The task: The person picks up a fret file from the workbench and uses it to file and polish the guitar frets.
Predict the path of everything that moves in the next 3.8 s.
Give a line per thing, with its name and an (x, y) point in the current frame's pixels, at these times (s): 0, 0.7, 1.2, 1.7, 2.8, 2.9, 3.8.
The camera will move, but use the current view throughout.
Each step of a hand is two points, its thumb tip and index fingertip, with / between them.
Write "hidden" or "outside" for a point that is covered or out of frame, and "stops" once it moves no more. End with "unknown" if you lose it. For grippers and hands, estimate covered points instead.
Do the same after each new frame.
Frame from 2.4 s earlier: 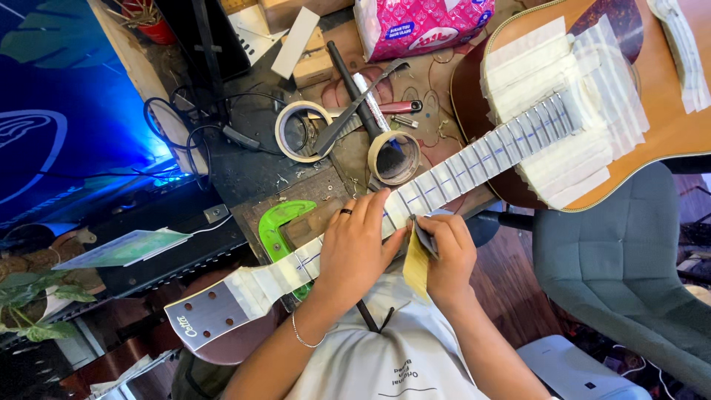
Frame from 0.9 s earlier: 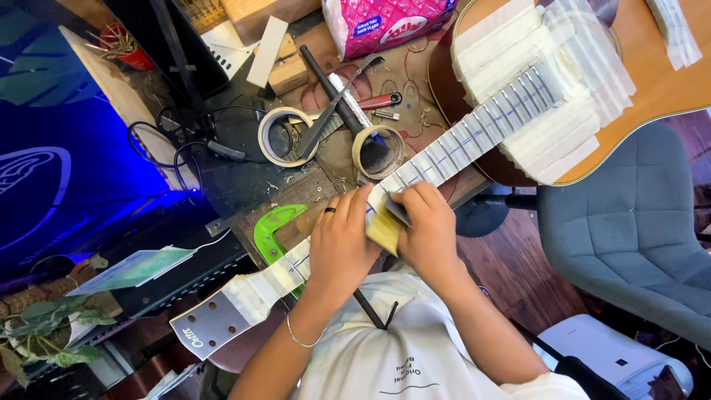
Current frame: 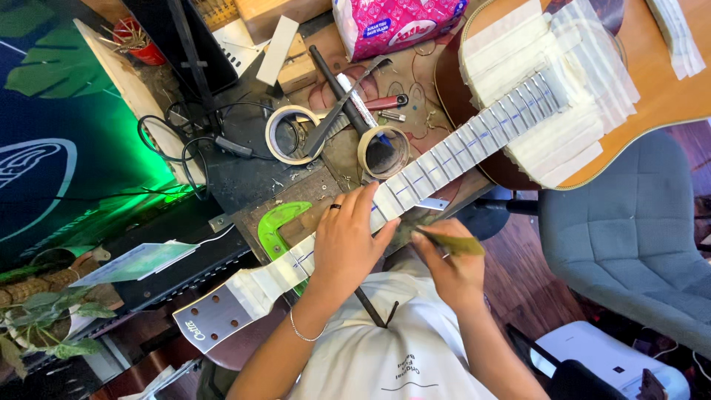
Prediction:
folded grey and yellow sandpaper strip: (448, 241) (455, 238) (457, 236) (457, 235) (439, 242) (439, 237) (416, 231)
left hand: (393, 222)/(374, 187) (411, 248)/(403, 235) (424, 253)/(427, 239) (420, 250)/(419, 239) (393, 225)/(381, 181) stops
right hand: (415, 237)/(419, 233) (418, 242)/(412, 234) (424, 240)/(423, 235) (419, 239)/(418, 232) (407, 210)/(410, 205) (409, 209)/(410, 207) (400, 205)/(403, 201)

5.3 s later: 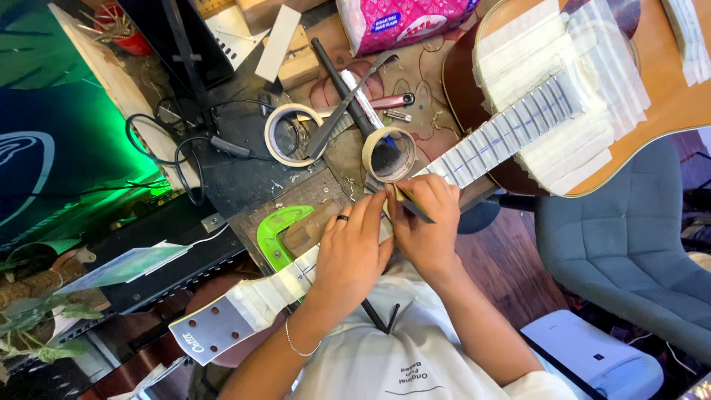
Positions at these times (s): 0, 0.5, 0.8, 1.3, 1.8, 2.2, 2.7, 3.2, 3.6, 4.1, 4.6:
folded grey and yellow sandpaper strip: (411, 204) (419, 203) (427, 233) (420, 219) (406, 199) (423, 222) (412, 205) (419, 215) (445, 245) (448, 260) (421, 256)
right hand: (389, 189)/(396, 189) (388, 193)/(397, 192) (403, 210)/(407, 212) (396, 203)/(404, 204) (387, 189)/(398, 190) (400, 205)/(407, 206) (391, 195)/(400, 196) (396, 200)/(405, 201) (408, 220)/(414, 222) (418, 240)/(425, 238) (417, 223)/(422, 221)

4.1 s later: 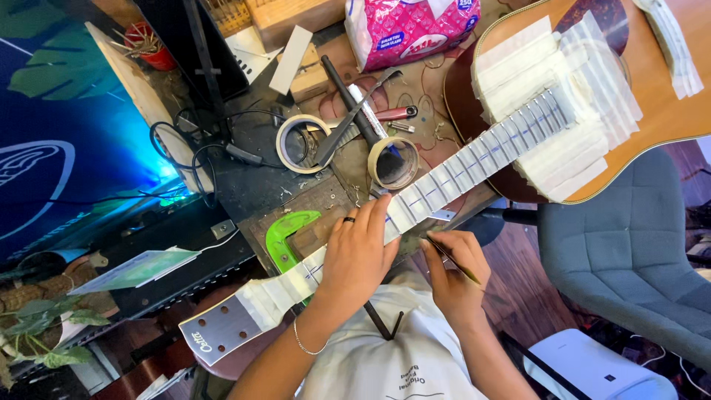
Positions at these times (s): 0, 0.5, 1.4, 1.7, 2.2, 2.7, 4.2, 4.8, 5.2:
folded grey and yellow sandpaper strip: (452, 259) (426, 256) (408, 259) (372, 223) (377, 220) (375, 223) (389, 242) (377, 231) (401, 261)
left hand: (395, 236)/(387, 197) (399, 234)/(389, 195) (404, 235)/(389, 197) (398, 238)/(388, 212) (397, 235)/(390, 203) (395, 235)/(390, 208) (400, 243)/(392, 198) stops
right hand: (423, 241)/(429, 238) (422, 224)/(426, 222) (417, 226)/(423, 219) (399, 193)/(402, 191) (408, 197)/(404, 192) (408, 199)/(403, 193) (419, 214)/(414, 207) (417, 209)/(405, 198) (420, 226)/(420, 222)

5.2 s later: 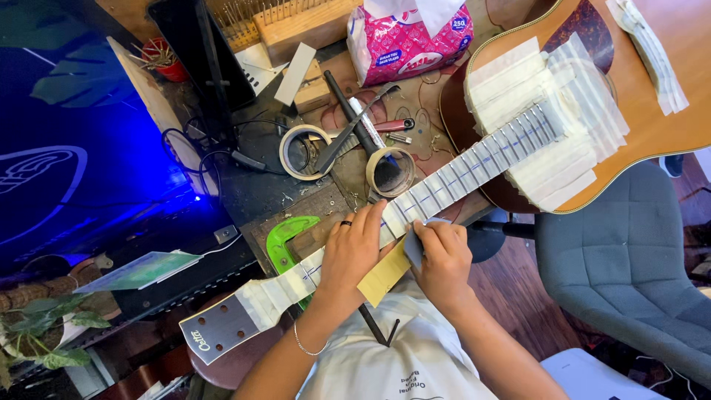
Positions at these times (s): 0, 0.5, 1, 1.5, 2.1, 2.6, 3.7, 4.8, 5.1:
folded grey and yellow sandpaper strip: (394, 264) (398, 266) (387, 243) (391, 266) (376, 321) (464, 223) (449, 216) (459, 248) (431, 259)
left hand: (393, 244)/(383, 200) (392, 242)/(384, 203) (393, 241)/(384, 203) (343, 268)/(345, 256) (323, 336)/(312, 325) (422, 254)/(411, 236) (443, 251)/(433, 226) (402, 233)/(386, 210) (401, 231)/(387, 212)
right hand: (413, 231)/(413, 227) (409, 233)/(414, 228) (418, 226)/(406, 211) (354, 265)/(352, 262) (326, 358)/(320, 356) (412, 233)/(403, 230) (428, 218)/(432, 227) (423, 229)/(427, 222) (419, 222)/(421, 219)

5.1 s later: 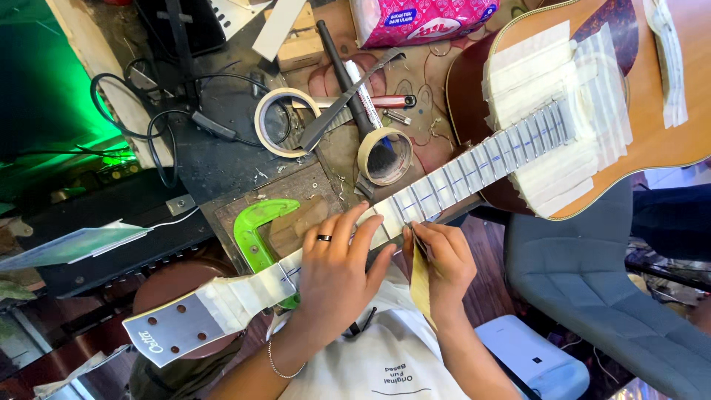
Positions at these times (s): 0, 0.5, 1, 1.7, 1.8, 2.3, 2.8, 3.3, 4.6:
folded grey and yellow sandpaper strip: (420, 272) (404, 272) (397, 275) (411, 274) (437, 275) (443, 308) (434, 322) (413, 348) (387, 382)
left hand: (393, 244)/(379, 220) (385, 247)/(377, 223) (386, 242)/(377, 221) (384, 242)/(380, 223) (388, 253)/(392, 237) (392, 304)/(380, 272) (372, 327)/(355, 299) (353, 365)/(334, 338) (322, 354)/(311, 336)
right hand: (410, 229)/(414, 227) (399, 231)/(409, 224) (403, 233)/(408, 224) (403, 254)/(408, 248) (407, 257)/(408, 253) (404, 300)/(399, 287) (375, 344)/(378, 315) (361, 382)/(351, 362) (326, 378)/(311, 375)

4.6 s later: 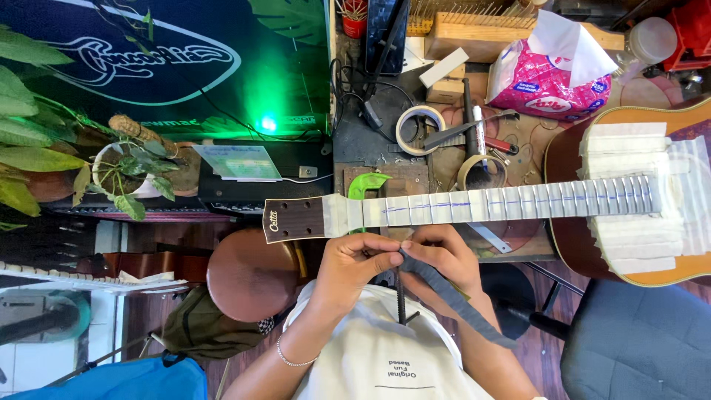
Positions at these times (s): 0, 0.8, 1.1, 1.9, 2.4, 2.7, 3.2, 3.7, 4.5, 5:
folded grey and yellow sandpaper strip: (447, 291) (462, 244) (461, 233) (483, 256) (485, 278) (498, 285) (502, 277) (510, 256) (486, 261) (472, 254)
left hand: (402, 256)/(397, 243) (398, 229)/(405, 219) (393, 231)/(410, 221) (433, 241)/(446, 225) (433, 265)/(440, 253) (443, 265)/(449, 252) (453, 262)/(455, 231) (467, 238)/(476, 228) (445, 227)/(455, 189) (442, 224)/(442, 192)
right hand: (402, 267)/(401, 243) (411, 233)/(414, 239) (420, 230)/(427, 237) (440, 242)/(439, 233) (433, 260)/(425, 258) (446, 260)/(444, 256) (456, 257)/(455, 253) (462, 245)/(463, 239) (471, 226)/(479, 221) (473, 220)/(479, 217)

